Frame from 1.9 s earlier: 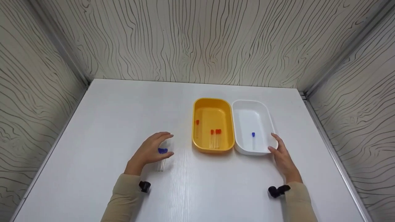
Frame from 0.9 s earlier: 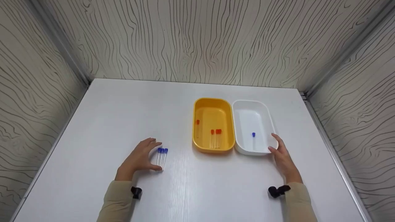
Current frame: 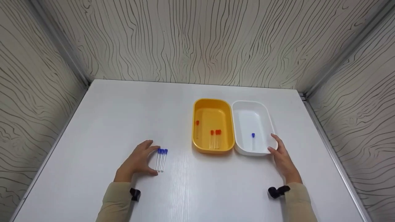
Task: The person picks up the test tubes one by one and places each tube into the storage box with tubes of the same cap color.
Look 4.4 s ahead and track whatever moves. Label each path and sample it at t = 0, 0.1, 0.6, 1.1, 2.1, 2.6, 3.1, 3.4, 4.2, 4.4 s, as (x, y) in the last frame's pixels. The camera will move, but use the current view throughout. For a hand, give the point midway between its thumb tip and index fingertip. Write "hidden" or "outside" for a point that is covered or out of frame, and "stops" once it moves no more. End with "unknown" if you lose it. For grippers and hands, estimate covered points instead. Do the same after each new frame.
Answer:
blue-capped test tube: (157, 160) (157, 160) (157, 159) (158, 155) (168, 147) (178, 142) (190, 139) (197, 138) (212, 137) (216, 136)
left hand: (163, 165) (163, 165) (163, 165) (164, 160) (173, 152) (184, 147) (195, 145) (203, 143) (217, 142) (222, 142)

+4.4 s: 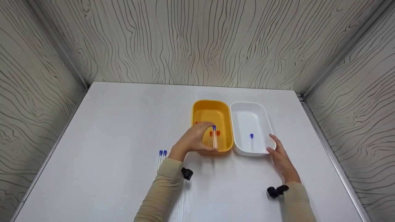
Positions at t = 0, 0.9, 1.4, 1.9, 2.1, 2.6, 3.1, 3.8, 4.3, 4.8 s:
blue-capped test tube: (215, 137) (237, 140) (243, 137) (246, 137) (246, 138) (244, 137) (242, 139) (237, 142) stops
left hand: (221, 142) (243, 145) (249, 142) (252, 143) (252, 143) (251, 143) (251, 143) (247, 142) (236, 140) (222, 144)

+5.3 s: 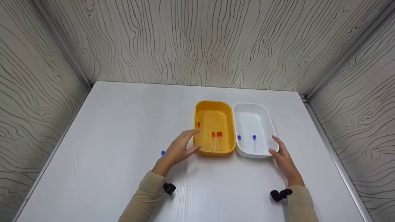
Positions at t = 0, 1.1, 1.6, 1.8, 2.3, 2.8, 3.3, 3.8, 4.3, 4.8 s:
blue-capped test tube: (162, 157) (162, 157) (162, 157) (162, 157) (162, 157) (162, 157) (162, 162) (161, 157) (161, 152) (166, 148)
left hand: (205, 144) (177, 159) (169, 164) (168, 166) (166, 166) (166, 168) (167, 168) (167, 163) (168, 158) (172, 153)

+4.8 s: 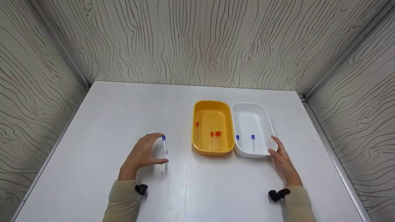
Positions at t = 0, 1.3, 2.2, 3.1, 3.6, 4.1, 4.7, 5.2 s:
blue-capped test tube: (165, 147) (196, 135) (219, 135) (237, 139) (241, 140) (245, 138) stops
left hand: (171, 153) (202, 139) (225, 140) (243, 144) (248, 145) (251, 144) stops

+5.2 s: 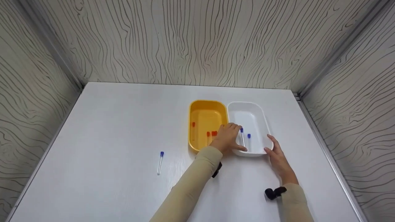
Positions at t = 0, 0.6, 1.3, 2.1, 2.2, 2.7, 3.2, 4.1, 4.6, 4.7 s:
left hand: (249, 144) (249, 144) (246, 140) (231, 142) (226, 142) (208, 147) (193, 149) (173, 161) (169, 165) (169, 165)

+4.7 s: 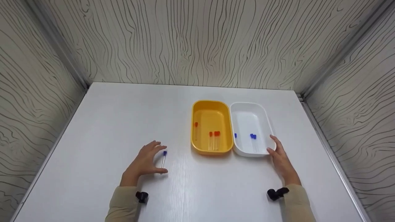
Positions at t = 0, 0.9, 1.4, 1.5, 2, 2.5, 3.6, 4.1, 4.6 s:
blue-capped test tube: (164, 162) (164, 162) (164, 161) (164, 160) (169, 153) (177, 148) (208, 139) (224, 139) (233, 137)
left hand: (172, 164) (169, 169) (170, 167) (170, 166) (176, 159) (183, 154) (213, 145) (230, 145) (239, 143)

